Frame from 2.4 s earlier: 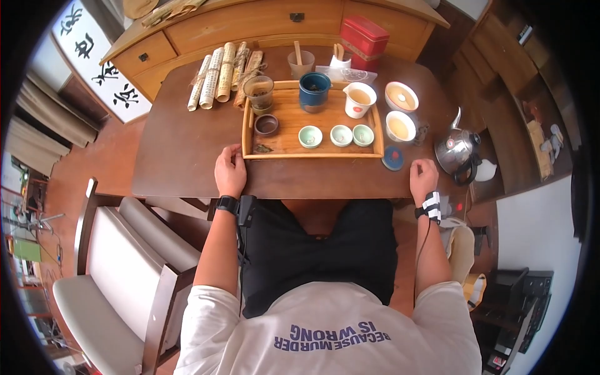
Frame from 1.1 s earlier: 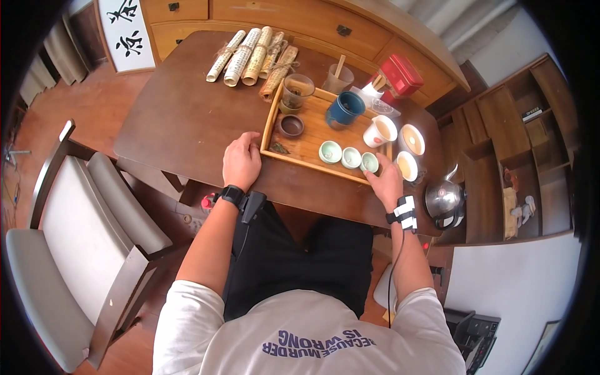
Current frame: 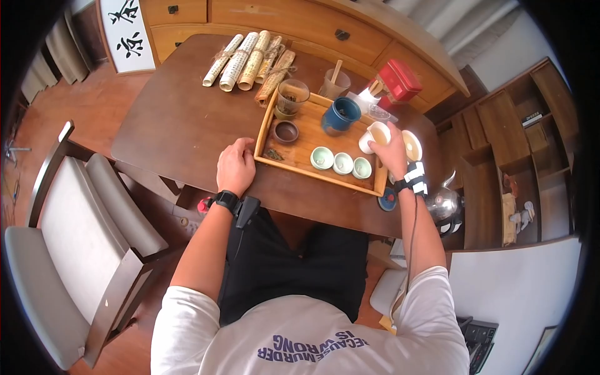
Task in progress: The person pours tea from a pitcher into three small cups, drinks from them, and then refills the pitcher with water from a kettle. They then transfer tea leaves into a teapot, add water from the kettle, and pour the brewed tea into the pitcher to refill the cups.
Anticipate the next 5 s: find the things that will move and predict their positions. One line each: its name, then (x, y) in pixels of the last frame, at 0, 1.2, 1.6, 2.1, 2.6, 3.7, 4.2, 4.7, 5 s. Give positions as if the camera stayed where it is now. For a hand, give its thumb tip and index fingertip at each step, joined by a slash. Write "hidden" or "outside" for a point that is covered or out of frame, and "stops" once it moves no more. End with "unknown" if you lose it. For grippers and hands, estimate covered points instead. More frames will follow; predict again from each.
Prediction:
white tea pitcher: (375, 137) (384, 151) (386, 152) (387, 152) (381, 146) (368, 145) (370, 143) (351, 141) (348, 142)
right hand: (370, 143)/(388, 122) (383, 164)/(387, 132) (387, 164)/(388, 132) (390, 164)/(389, 131) (380, 160)/(388, 125) (374, 159)/(371, 124) (371, 157)/(376, 120) (356, 155)/(357, 117) (356, 156)/(354, 119)

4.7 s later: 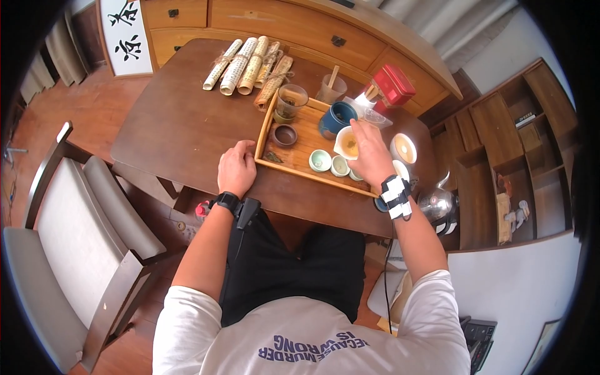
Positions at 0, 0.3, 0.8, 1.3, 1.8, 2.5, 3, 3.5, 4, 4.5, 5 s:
white tea pitcher: (348, 143) (346, 144) (349, 144) (363, 138) (373, 141) stops
right hand: (353, 157)/(354, 121) (353, 158)/(352, 122) (357, 157)/(354, 121) (361, 149)/(375, 117) (368, 145)/(388, 127) (381, 152)/(399, 137) (389, 229)/(387, 228) (407, 219)/(408, 217) (404, 208)/(406, 208) stops

